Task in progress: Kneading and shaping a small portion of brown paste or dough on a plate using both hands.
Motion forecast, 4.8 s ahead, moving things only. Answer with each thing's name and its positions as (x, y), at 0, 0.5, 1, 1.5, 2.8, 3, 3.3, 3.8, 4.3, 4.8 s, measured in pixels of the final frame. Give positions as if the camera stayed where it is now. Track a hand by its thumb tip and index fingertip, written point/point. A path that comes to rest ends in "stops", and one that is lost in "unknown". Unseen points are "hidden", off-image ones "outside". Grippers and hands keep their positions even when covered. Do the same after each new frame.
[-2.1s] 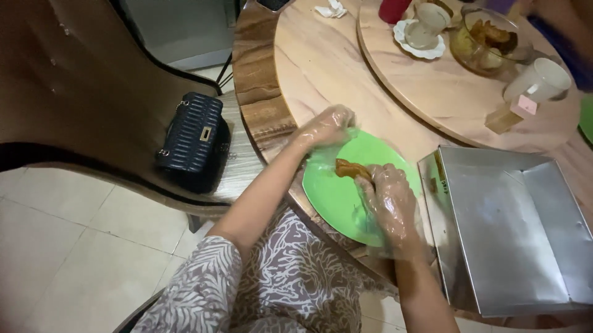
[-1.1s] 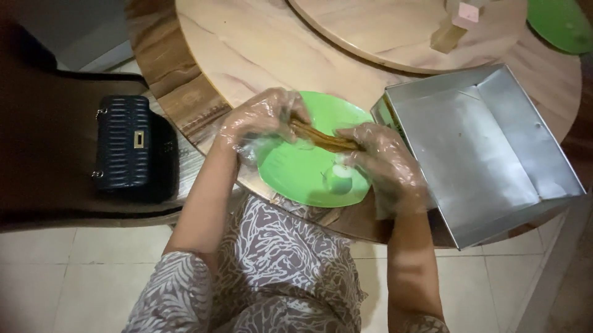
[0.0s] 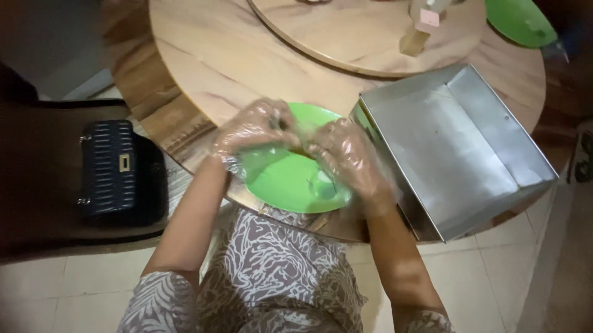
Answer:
brown dough: (298, 148) (300, 135) (304, 143) (300, 140) (310, 154) (309, 157) (308, 157) (308, 147) (300, 136) (316, 144)
left hand: (299, 145)/(293, 135) (308, 156)/(303, 142) (303, 157)/(309, 143) (305, 154)/(302, 140) (283, 144)/(287, 132) (290, 145)/(294, 133) (305, 155)/(307, 139) (303, 172)/(305, 147) (295, 150)/(300, 136) (309, 146)/(301, 141)
right hand: (319, 146)/(320, 147) (318, 157)/(310, 141) (311, 147)/(308, 144) (311, 145)/(307, 149) (321, 159)/(316, 150) (316, 162)/(313, 151) (310, 167)/(314, 143) (306, 163)/(311, 152) (302, 158)/(306, 145) (327, 150)/(323, 151)

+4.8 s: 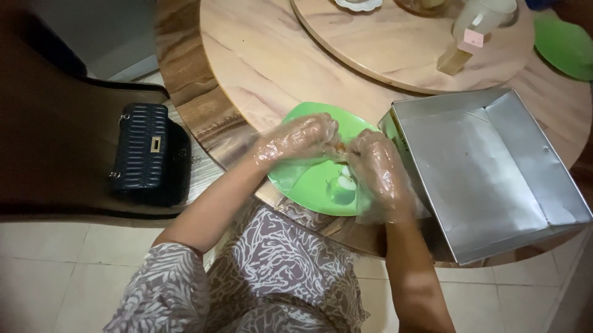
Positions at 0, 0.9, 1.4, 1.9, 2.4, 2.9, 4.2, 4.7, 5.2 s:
brown dough: (341, 149) (324, 148) (327, 139) (326, 142) (317, 135) (319, 136) (327, 143) (326, 144) (333, 148)
left hand: (334, 150)/(326, 144) (323, 144)/(320, 136) (312, 146)/(319, 130) (315, 146)/(316, 132) (313, 145)/(316, 131) (325, 140)/(318, 131) (317, 151)/(322, 137) (318, 145)/(319, 132) (315, 152)/(321, 139)
right hand: (351, 156)/(347, 156) (332, 149)/(335, 148) (324, 162)/(333, 143) (334, 158)/(339, 151) (324, 151)/(324, 137) (306, 137)/(317, 143) (325, 158)/(334, 141) (330, 158)/(335, 147) (340, 158)/(343, 149)

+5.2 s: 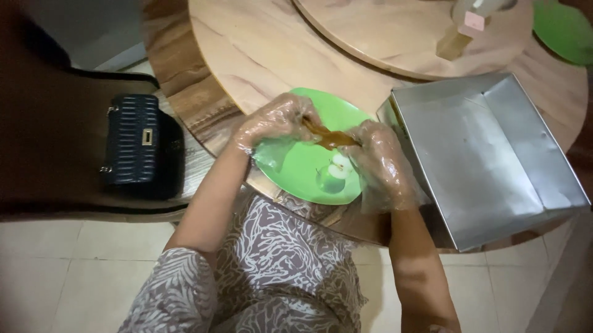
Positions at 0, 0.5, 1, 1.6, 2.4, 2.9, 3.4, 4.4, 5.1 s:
brown dough: (332, 138) (320, 132) (310, 121) (331, 132) (326, 123) (326, 129) (325, 131) stops
left hand: (314, 143)/(320, 128) (313, 119)/(313, 116) (315, 143)/(320, 129) (324, 135)/(324, 123) (326, 134)/(331, 118) (318, 139)/(323, 114) (309, 132)/(314, 115) (328, 150)/(332, 133) (324, 141)/(325, 134)
right hand: (340, 148)/(342, 139) (326, 145)/(323, 118) (343, 129)/(335, 121) (332, 140)/(336, 127) (334, 129)/(338, 130) (336, 142)/(340, 130) (350, 153)/(355, 152) (330, 143)/(332, 135) (335, 135)/(334, 143)

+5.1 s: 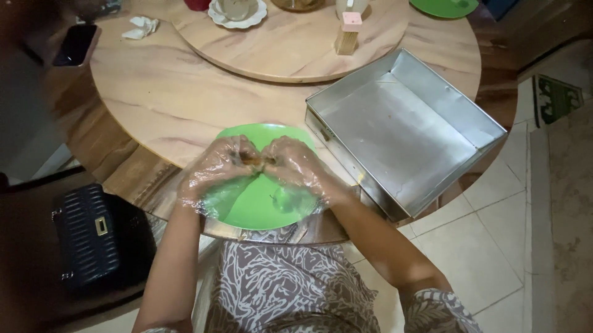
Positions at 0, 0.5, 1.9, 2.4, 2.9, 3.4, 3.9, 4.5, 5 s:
brown dough: (255, 162) (246, 151) (271, 160) (245, 148) (255, 162) (251, 158) (258, 157) (254, 155) (253, 159)
left hand: (259, 170)/(259, 162) (255, 161)/(254, 156) (252, 158)/(260, 145) (250, 162)/(253, 140) (257, 174)/(262, 155) (259, 172)/(256, 165) (259, 170)/(259, 152) (265, 180)/(261, 121) (255, 176)/(262, 133)
right hand: (268, 161)/(271, 167) (273, 149)/(272, 152) (361, 122)/(353, 104) (264, 160)/(258, 155) (270, 155)/(268, 156) (265, 167)/(265, 168) (272, 164)/(271, 164) (241, 176)/(239, 143) (254, 174)/(246, 151)

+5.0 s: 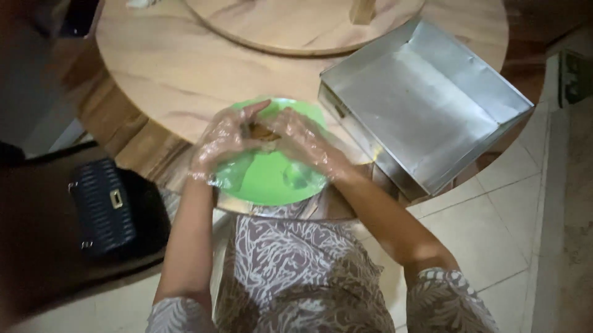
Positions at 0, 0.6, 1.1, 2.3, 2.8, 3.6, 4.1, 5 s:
brown dough: (263, 132) (278, 133) (265, 129) (269, 134) (257, 135) (282, 134) (281, 140) (254, 129)
left hand: (265, 149)/(273, 104) (279, 150)/(282, 132) (276, 140)/(271, 128) (248, 145)/(254, 130) (243, 144)/(246, 129) (273, 145)/(263, 135) (262, 150)/(270, 140) (266, 138)/(263, 125)
right hand: (264, 148)/(256, 124) (298, 147)/(295, 136) (279, 133)/(280, 132) (294, 149)/(291, 139) (265, 147)/(266, 132) (286, 161)/(283, 112) (491, 160)/(497, 175) (270, 138)/(268, 130)

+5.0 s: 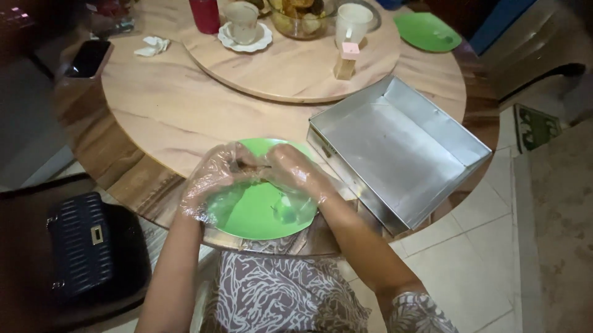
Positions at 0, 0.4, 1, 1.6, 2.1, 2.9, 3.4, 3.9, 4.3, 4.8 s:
brown dough: (250, 166) (268, 174) (253, 175) (269, 176) (259, 163) (258, 176) stops
left hand: (261, 175)/(259, 163) (258, 172)/(258, 165) (247, 177)/(254, 175) (265, 179)/(258, 171) (265, 185)/(268, 173) (246, 188)/(249, 170) (236, 182)/(231, 165) (252, 182)/(253, 168) (246, 182)/(248, 158) (251, 178)/(249, 173)
right hand: (264, 175)/(262, 168) (272, 145)/(272, 146) (249, 163)/(246, 144) (276, 146)/(275, 135) (261, 178)/(271, 161) (275, 183)/(278, 168) (282, 179)/(278, 167) (272, 179)/(271, 171) (288, 186)/(281, 166) (279, 185)/(279, 176)

